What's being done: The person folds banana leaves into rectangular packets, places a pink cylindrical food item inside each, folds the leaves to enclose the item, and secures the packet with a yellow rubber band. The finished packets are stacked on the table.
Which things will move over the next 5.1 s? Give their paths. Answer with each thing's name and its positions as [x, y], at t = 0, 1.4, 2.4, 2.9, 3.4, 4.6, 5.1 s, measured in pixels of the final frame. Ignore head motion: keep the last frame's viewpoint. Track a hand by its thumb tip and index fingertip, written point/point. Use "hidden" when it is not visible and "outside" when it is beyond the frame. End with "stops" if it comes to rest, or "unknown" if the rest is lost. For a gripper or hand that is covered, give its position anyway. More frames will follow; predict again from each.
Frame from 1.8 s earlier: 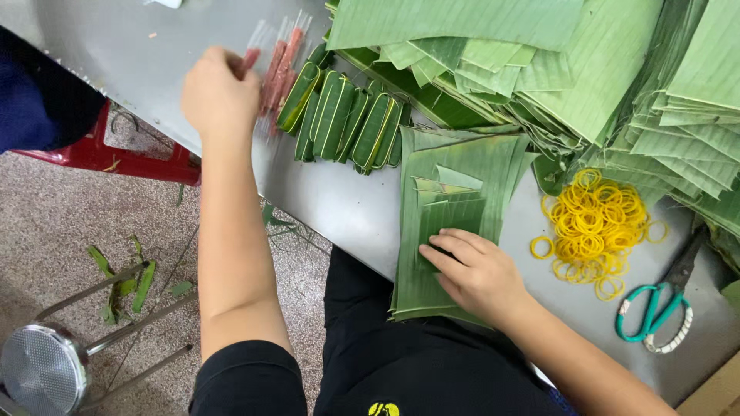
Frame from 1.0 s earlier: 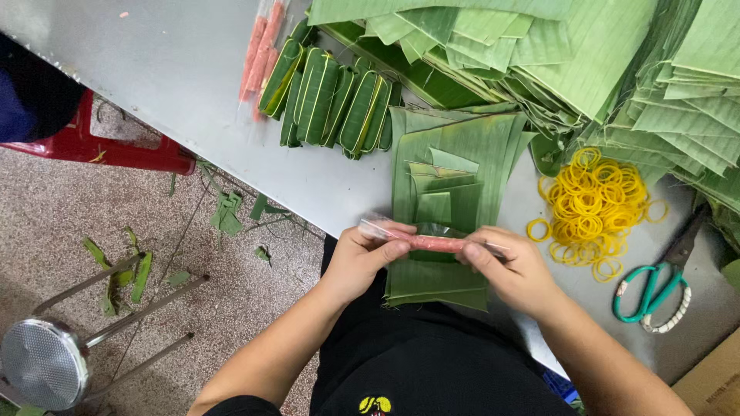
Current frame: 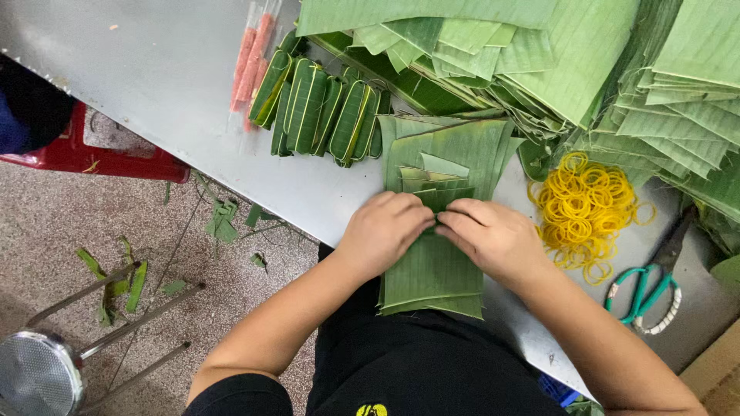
small banana leaf lining pieces: [437, 194] [437, 226] hidden hidden hidden hidden hidden
banana leaf packet wrapper: [437, 217] [441, 212] [440, 208] [438, 183] [426, 175] [437, 245] [414, 204]
left hand: [430, 228]/[429, 215] [422, 233]/[425, 221] [433, 230]/[432, 211] [432, 195]/[431, 181] [419, 194]/[419, 160] [440, 263]/[453, 215] [404, 181]/[410, 168]
right hand: [441, 234]/[443, 216] [441, 240]/[451, 227] [449, 230]/[445, 204] [451, 198]/[446, 168] [443, 191]/[438, 160] [531, 201]/[536, 201] [438, 276]/[453, 251]

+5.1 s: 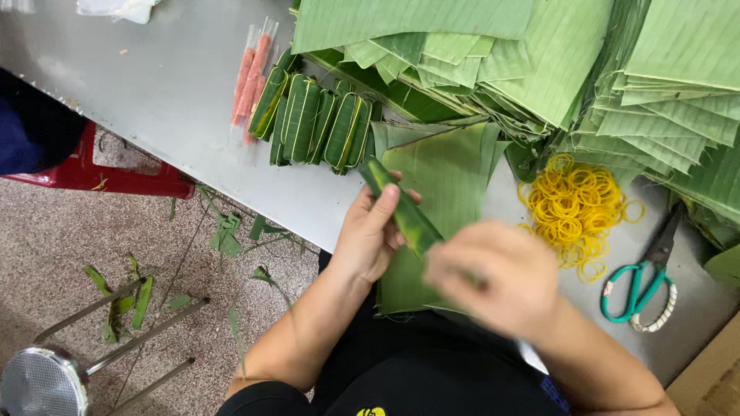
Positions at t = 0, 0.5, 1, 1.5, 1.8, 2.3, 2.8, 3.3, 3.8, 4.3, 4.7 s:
banana leaf packet wrapper: [402, 210] [415, 220] [333, 178] [283, 169] [416, 231] [413, 251] [449, 251] [447, 274] [439, 276] [463, 277] [472, 279]
left hand: [394, 190]/[400, 177] [399, 201]/[400, 183] [322, 171]/[313, 151] [261, 173]/[241, 151] [441, 234]/[434, 182] [418, 259]/[428, 200] [434, 310]/[435, 201] [440, 292]/[454, 232] [424, 265]/[468, 271] [446, 311]/[467, 235] [461, 310]/[466, 234]
right hand: [429, 279]/[441, 254] [463, 253]/[461, 246] [614, 195]/[602, 196] [739, 162]/[726, 156] [427, 330]/[416, 313] [424, 300]/[412, 242] [459, 297]/[454, 245] [440, 298]/[439, 262] [429, 274]/[432, 251] [471, 245]/[454, 240] [479, 247]/[467, 238]

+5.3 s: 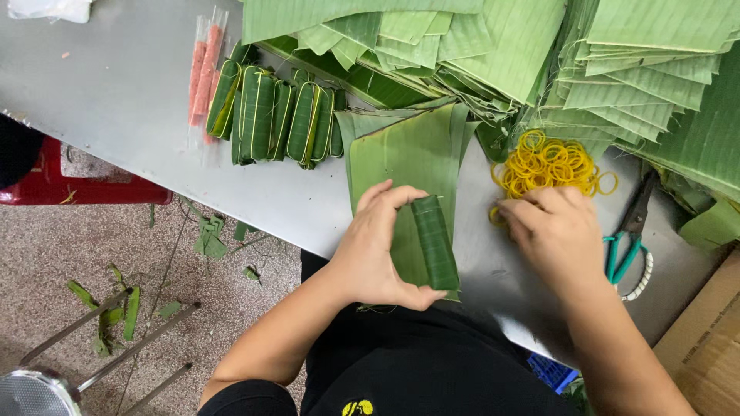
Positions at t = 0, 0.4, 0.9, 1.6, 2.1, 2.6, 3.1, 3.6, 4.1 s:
banana leaf packet wrapper: [435, 243] [445, 263] [412, 235] [333, 181] [393, 238] [419, 274] [307, 220] [236, 121] hidden
yellow rubber band: [499, 215] [477, 232] [419, 235] [389, 238] [397, 243] [419, 277] [309, 220] hidden hidden
bunch of banana leaf packets: [284, 118] [284, 118] [284, 118] [284, 118] [284, 118] [284, 118] [284, 118] [284, 118] [341, 125]
left hand: [436, 291]/[419, 195] [440, 318]/[440, 212] [422, 279]/[409, 191] [354, 225]/[330, 147] [416, 285]/[369, 195] [421, 333]/[418, 224] [319, 273]/[294, 166] [251, 113]/[225, 84] [324, 112]/[315, 97]
right hand: [506, 216]/[504, 208] [492, 236]/[495, 227] [442, 303]/[437, 277] [464, 336]/[435, 316] [429, 276]/[403, 237] [447, 268]/[420, 227] [414, 222]/[390, 222] [349, 130]/[354, 97] [354, 111]/[359, 89]

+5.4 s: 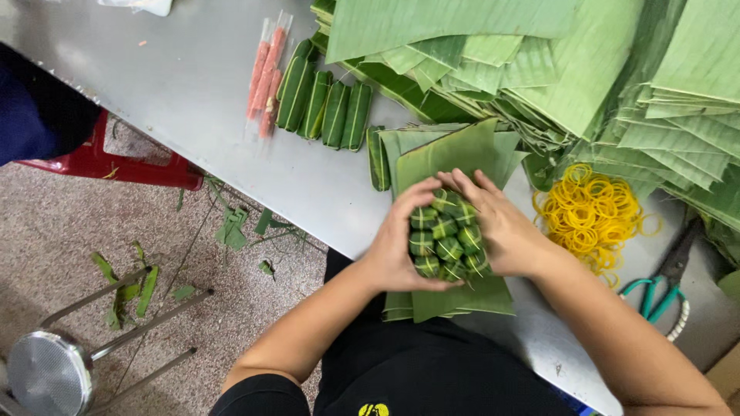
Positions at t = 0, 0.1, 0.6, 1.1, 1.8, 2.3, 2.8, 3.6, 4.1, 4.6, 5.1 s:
bunch of banana leaf packets: [446, 236] [448, 239] [350, 295] [339, 266] [335, 262] [345, 261] [341, 261] [333, 261] [325, 262] [452, 210] [470, 201]
yellow rubber band: hidden hidden hidden hidden [605, 184] [371, 206] [349, 232] [318, 266] [354, 289] [483, 185] [465, 208]
left hand: [454, 284]/[429, 190] [456, 285]/[432, 195] [394, 334]/[315, 262] [376, 283]/[298, 251] [371, 281]/[296, 247] [379, 282]/[292, 246] [360, 277]/[322, 238] [373, 277]/[298, 247] [366, 286]/[290, 255] [470, 266]/[426, 175] [467, 252]/[430, 174]
right hand: [453, 267]/[458, 175] [456, 259]/[453, 177] [393, 321]/[331, 230] [396, 271]/[354, 224] [611, 194]/[617, 187] [384, 216]/[383, 204] [287, 261]/[282, 255] [315, 237]/[310, 235] [357, 242]/[338, 242] [495, 194]/[484, 172] [495, 185]/[483, 160]

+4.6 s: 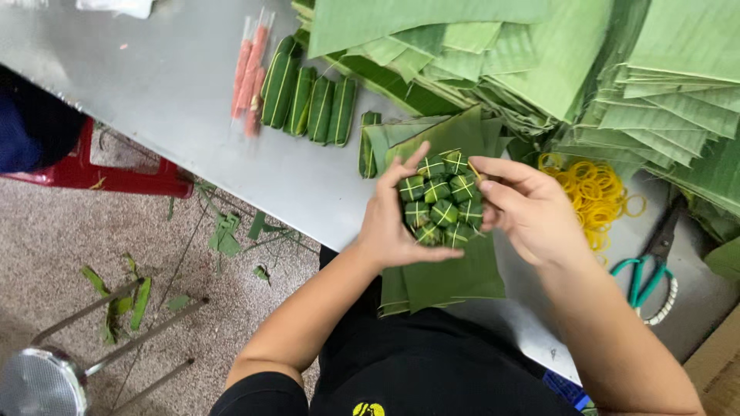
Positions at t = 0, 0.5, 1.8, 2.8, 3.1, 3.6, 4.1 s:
bunch of banana leaf packets: [441, 201] [455, 193] [447, 192] [450, 207] [456, 213] [445, 209] [442, 212]
yellow rubber band: [472, 176] [455, 200] hidden hidden hidden hidden hidden
left hand: [460, 257]/[414, 167] [458, 244]/[419, 166] [436, 190]/[441, 139] [425, 206]/[403, 174] [449, 254]/[459, 164] [436, 248]/[427, 171] [436, 250]/[425, 173]
right hand: [485, 185]/[473, 163] [484, 176]/[471, 151] [471, 173]/[459, 135] [492, 220]/[490, 178] [448, 258]/[489, 164] [456, 244]/[453, 176] [451, 260]/[464, 158]

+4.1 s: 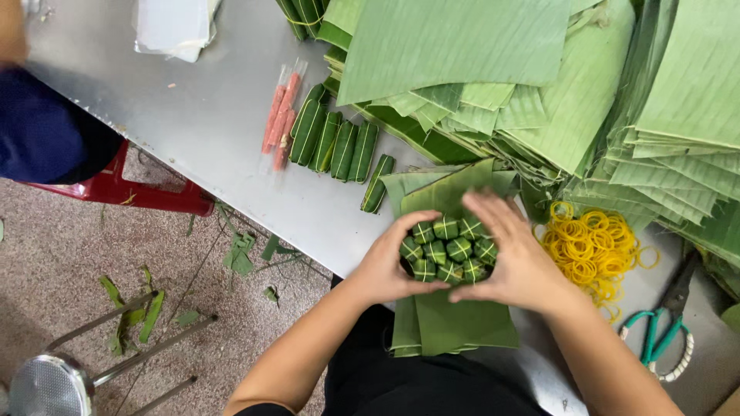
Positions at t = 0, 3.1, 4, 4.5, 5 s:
single tied banana leaf packet: [377, 183] [377, 183] [340, 133] [325, 128] [325, 128]
large pale banana leaf sheet: [456, 42] [456, 42] [470, 26] [403, 180] [431, 182]
dark green banana leaf strip: [439, 96] [439, 96] [439, 96] [439, 96] [372, 160]
left hand: [441, 286]/[431, 211] outside [359, 172]/[339, 143] [350, 212]/[349, 177] [346, 204]/[370, 197]
right hand: [456, 297]/[469, 198] [422, 236]/[407, 209] [491, 74]/[485, 66] [436, 152]/[435, 143] [412, 276]/[401, 257]

